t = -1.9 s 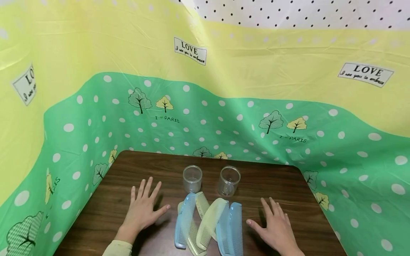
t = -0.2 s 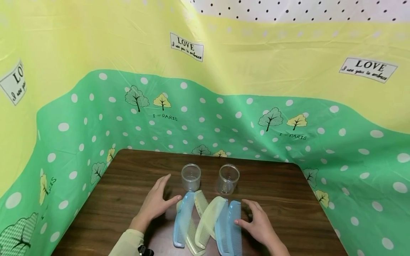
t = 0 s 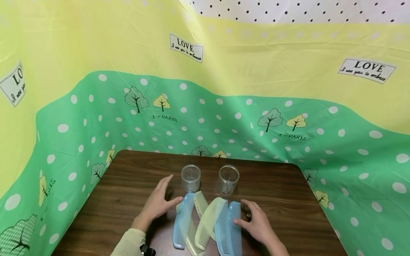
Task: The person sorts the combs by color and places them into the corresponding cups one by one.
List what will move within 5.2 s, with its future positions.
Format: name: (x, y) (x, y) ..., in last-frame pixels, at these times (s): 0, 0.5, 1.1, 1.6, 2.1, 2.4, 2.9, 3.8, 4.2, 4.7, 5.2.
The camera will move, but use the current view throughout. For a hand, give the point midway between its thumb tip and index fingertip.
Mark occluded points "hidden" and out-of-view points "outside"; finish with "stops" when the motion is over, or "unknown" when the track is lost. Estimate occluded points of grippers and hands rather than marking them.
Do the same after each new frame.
translucent blue comb: (234, 228) (234, 228) (234, 227) (235, 227) (235, 228) (237, 229) (240, 232) (243, 230) (244, 230) (242, 224) (234, 210)
left hand: (183, 187) (187, 185) (191, 182) (193, 180) stops
right hand: (244, 211) (240, 211) (237, 211) (238, 211) (241, 212) (245, 213) (249, 214) (253, 212) (253, 211) (254, 204) (255, 194)

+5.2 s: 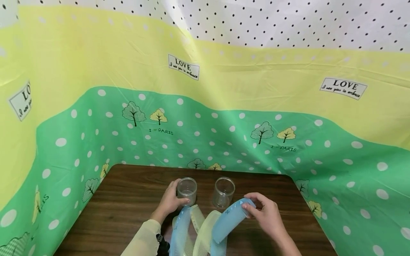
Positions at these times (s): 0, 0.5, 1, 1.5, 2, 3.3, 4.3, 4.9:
translucent blue comb: (231, 219) (226, 206) (220, 192) (213, 182) (208, 179) (194, 181) (190, 185) (191, 186)
right hand: (250, 202) (249, 198) (244, 185) (236, 177) (231, 173) (211, 169) (204, 174) (209, 179)

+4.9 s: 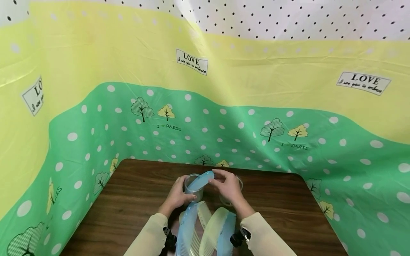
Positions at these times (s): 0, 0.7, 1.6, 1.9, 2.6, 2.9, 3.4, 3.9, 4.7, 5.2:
translucent blue comb: (187, 230) (187, 230) (187, 230) (187, 230) (187, 230) (187, 229) (186, 230) (187, 232) (192, 227) (195, 224)
right hand: (217, 176) (220, 186) (208, 201) (206, 204) (200, 209) (198, 210) (198, 212) (200, 210) (208, 205) (211, 202)

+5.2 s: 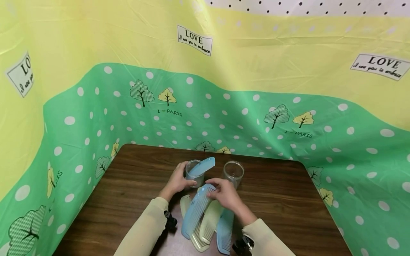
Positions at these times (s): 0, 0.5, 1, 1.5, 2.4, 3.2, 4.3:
translucent blue comb: (196, 210) (198, 203) (203, 190) (205, 182) (210, 168) (209, 166) (205, 166)
right hand: (212, 190) (217, 186) (224, 178) (228, 172) (235, 163) (234, 161) (225, 159)

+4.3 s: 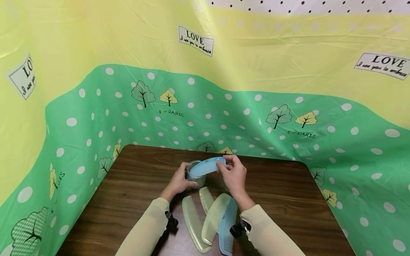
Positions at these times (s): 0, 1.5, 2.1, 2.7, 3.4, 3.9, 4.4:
right hand: (227, 160) (219, 159) (221, 162) (228, 173) (229, 188) (230, 193) (229, 198)

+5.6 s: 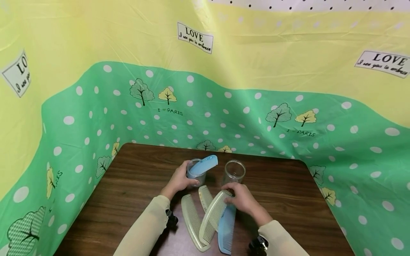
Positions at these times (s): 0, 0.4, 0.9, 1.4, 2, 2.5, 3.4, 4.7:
pale yellow comb: (213, 216) (214, 216) (216, 212) (222, 209) (226, 200) (234, 187) (254, 168) (243, 169)
right hand: (229, 196) (231, 195) (237, 193) (241, 192) (248, 186) (260, 175) (285, 161) (266, 159)

